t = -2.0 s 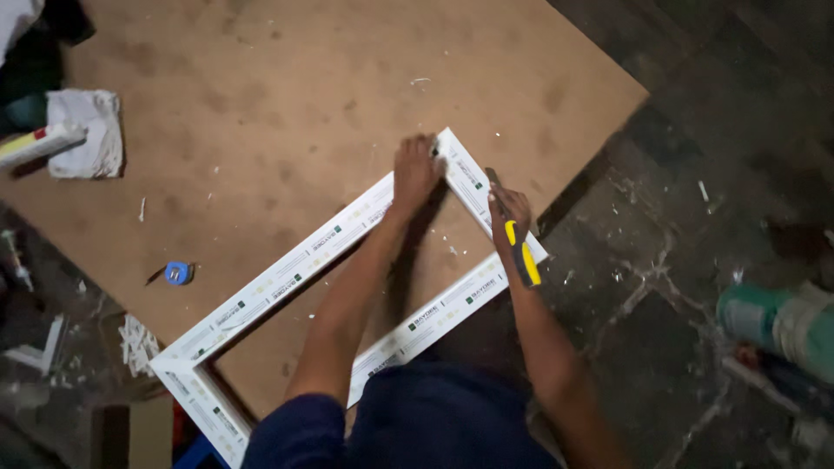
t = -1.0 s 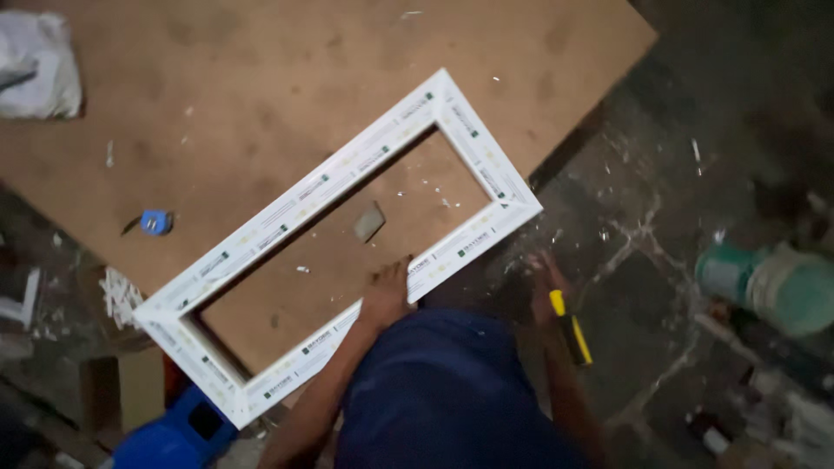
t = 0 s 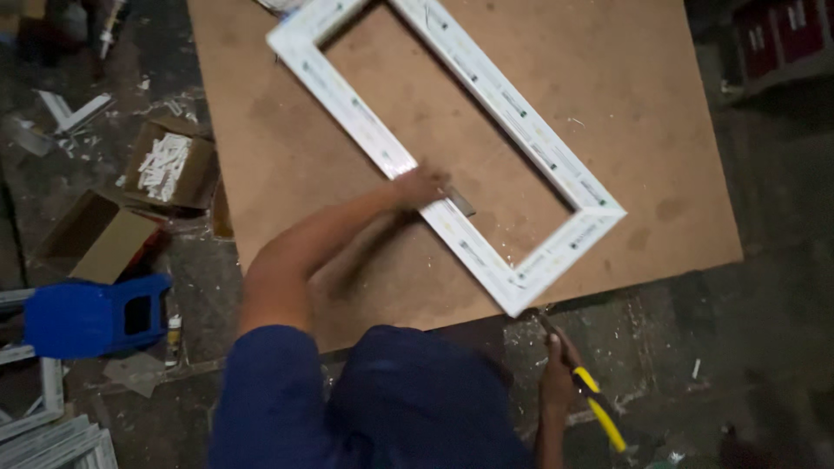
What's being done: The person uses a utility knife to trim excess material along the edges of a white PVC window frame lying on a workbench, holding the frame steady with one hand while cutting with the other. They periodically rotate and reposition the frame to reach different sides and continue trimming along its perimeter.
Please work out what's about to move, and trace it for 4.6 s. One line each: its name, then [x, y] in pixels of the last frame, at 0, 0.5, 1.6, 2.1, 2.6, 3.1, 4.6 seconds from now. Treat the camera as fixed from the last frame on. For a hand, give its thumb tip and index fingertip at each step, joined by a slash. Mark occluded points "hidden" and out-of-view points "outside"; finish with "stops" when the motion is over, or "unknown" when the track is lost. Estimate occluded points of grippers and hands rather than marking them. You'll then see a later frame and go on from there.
white PVC window frame: [446, 130] [436, 145] [442, 199] [442, 213] [443, 213] [436, 203] [440, 220]
yellow-handled chisel knife: [586, 384] [565, 344] [497, 296] [488, 308] [473, 363] [482, 308] [455, 350]
left hand: [443, 200]/[459, 190] [443, 299]/[458, 267] [375, 331]/[386, 312] [395, 323]/[411, 291] [400, 309]/[415, 279] [395, 303]/[412, 277] [407, 302]/[418, 280]
right hand: [555, 339]/[555, 331] [513, 314]/[515, 305] [452, 272]/[451, 268] [445, 281]/[446, 278] [433, 326]/[439, 321] [445, 273]/[445, 269] [416, 326]/[418, 316]

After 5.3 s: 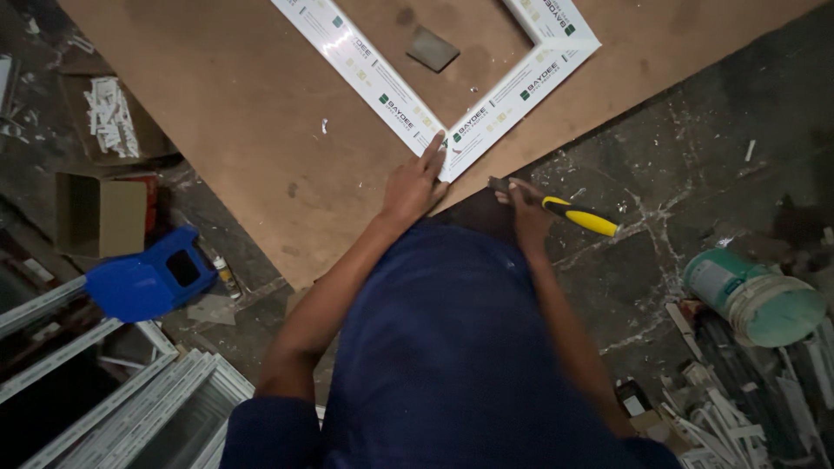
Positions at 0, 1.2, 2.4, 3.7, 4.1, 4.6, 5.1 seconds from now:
yellow-handled chisel knife: [558, 207] [575, 203] stops
left hand: [447, 182]/[445, 150] [447, 184]/[448, 155] [453, 165]/[432, 114] [452, 157]/[438, 109] [448, 188]/[452, 163] [448, 203]/[449, 190] [455, 164]/[444, 178]
right hand: [509, 174]/[505, 168] [529, 169]/[524, 163] [530, 172]/[526, 165] [532, 170]/[528, 165] [531, 172]/[527, 165] [534, 173]/[530, 166] [527, 174]/[522, 168]

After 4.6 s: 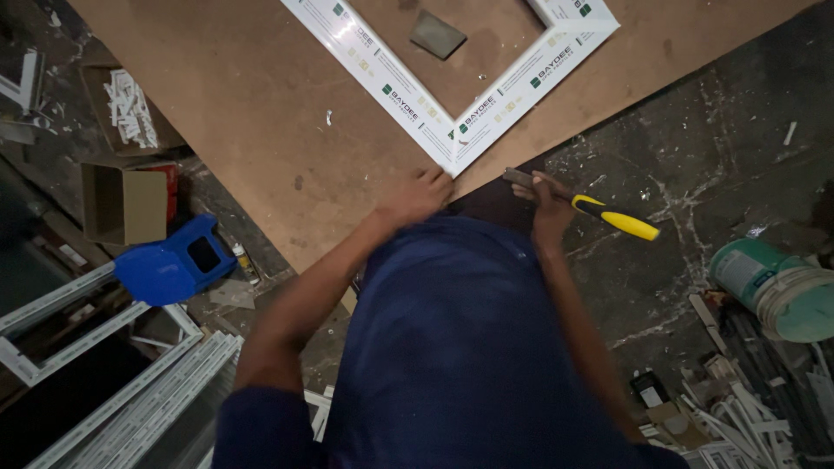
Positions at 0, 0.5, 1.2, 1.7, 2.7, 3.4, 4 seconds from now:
white PVC window frame: [451, 55] [448, 56] [446, 56] [446, 57] [446, 57] [441, 52] [434, 50]
left hand: [449, 200]/[450, 186] [455, 161]/[444, 175] [448, 165]/[443, 126] [447, 151]/[453, 119] [447, 160]/[450, 125] [444, 174]/[445, 165] [449, 113]/[453, 107]
right hand: [537, 170]/[534, 163] [530, 171]/[525, 164] [526, 170]/[522, 163] stops

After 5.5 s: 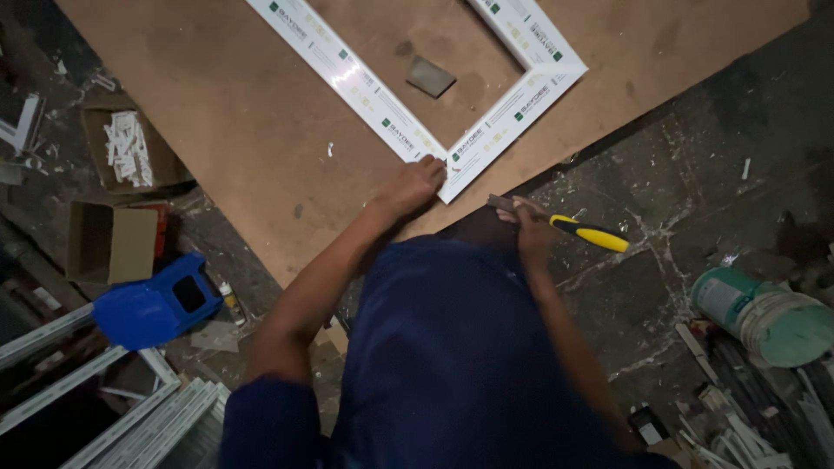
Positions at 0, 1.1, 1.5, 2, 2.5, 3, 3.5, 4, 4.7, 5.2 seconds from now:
white PVC window frame: [424, 68] outside [360, 7] [397, 40] [413, 76] outside outside outside stops
left hand: [446, 181]/[449, 171] [441, 156]/[445, 150] [426, 118]/[422, 104] [453, 201]/[451, 193] [440, 194]/[443, 181] [449, 192]/[448, 177] [450, 188]/[447, 174] [448, 186]/[447, 176] [446, 194]/[443, 190] [445, 179]/[442, 170]

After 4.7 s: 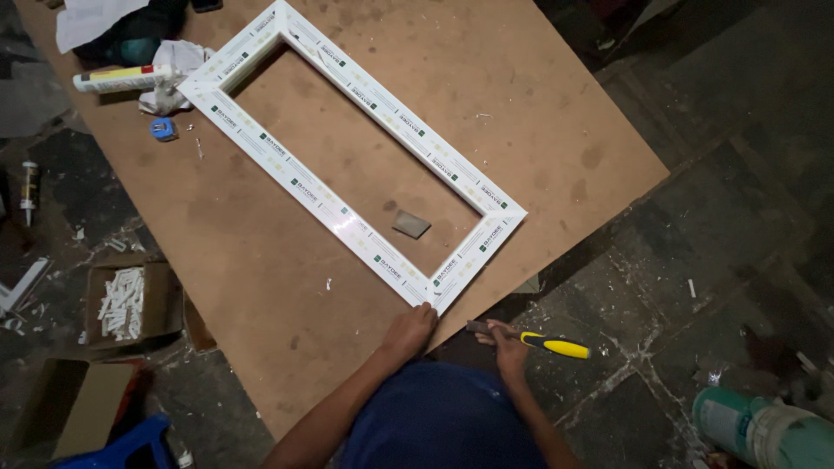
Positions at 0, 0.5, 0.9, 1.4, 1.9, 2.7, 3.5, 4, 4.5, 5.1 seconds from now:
white PVC window frame: [354, 155] [352, 155] [369, 200] [375, 209] [382, 212] [362, 182] [437, 169] [369, 85] outside [359, 103]
yellow-handled chisel knife: [530, 339] [530, 343] [526, 356] [525, 358] [521, 352] [481, 367] [510, 348] [521, 322] [491, 272] [516, 297]
left hand: [436, 321]/[432, 318] [434, 308]/[430, 300] [430, 298]/[423, 298] [399, 262]/[395, 261] [433, 318]/[438, 315] [439, 318]/[436, 290] [503, 283]/[478, 224] unknown
right hand: [491, 315]/[485, 308] [488, 316]/[482, 309] [482, 328]/[475, 325] [481, 328]/[475, 322] [479, 321]/[475, 315] [462, 341]/[454, 327] [517, 328]/[508, 320] [499, 299]/[496, 277] [479, 285]/[476, 246] [513, 304]/[517, 268]

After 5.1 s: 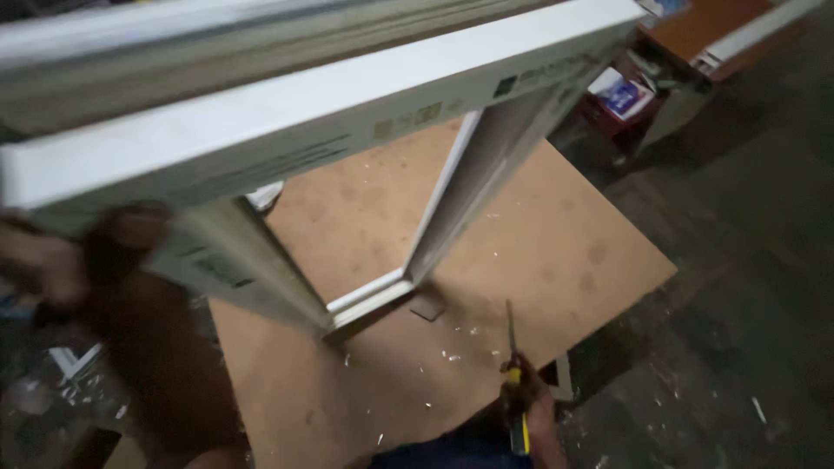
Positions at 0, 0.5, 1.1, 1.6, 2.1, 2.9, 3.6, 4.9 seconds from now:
white PVC window frame: [358, 195] [374, 225] [279, 192] [420, 351] [457, 356] [467, 346] [431, 328] [430, 322]
yellow-handled chisel knife: [516, 380] [513, 366] [521, 313] [515, 259] [512, 261] [470, 354] [363, 346] [344, 303]
left hand: [92, 157]/[6, 133] [250, 330]/[213, 304] [84, 325]/[91, 302] [274, 378]/[283, 381] [336, 407]/[342, 420] [328, 393]/[319, 403] [313, 325]/[296, 325] [318, 328]/[310, 314]
right hand: [512, 386]/[517, 352] [503, 354]/[505, 328] [494, 327]/[500, 276] [534, 296]/[516, 275] [529, 288]/[498, 252] [457, 350]/[465, 322] [369, 359]/[373, 349] [323, 315]/[325, 298]

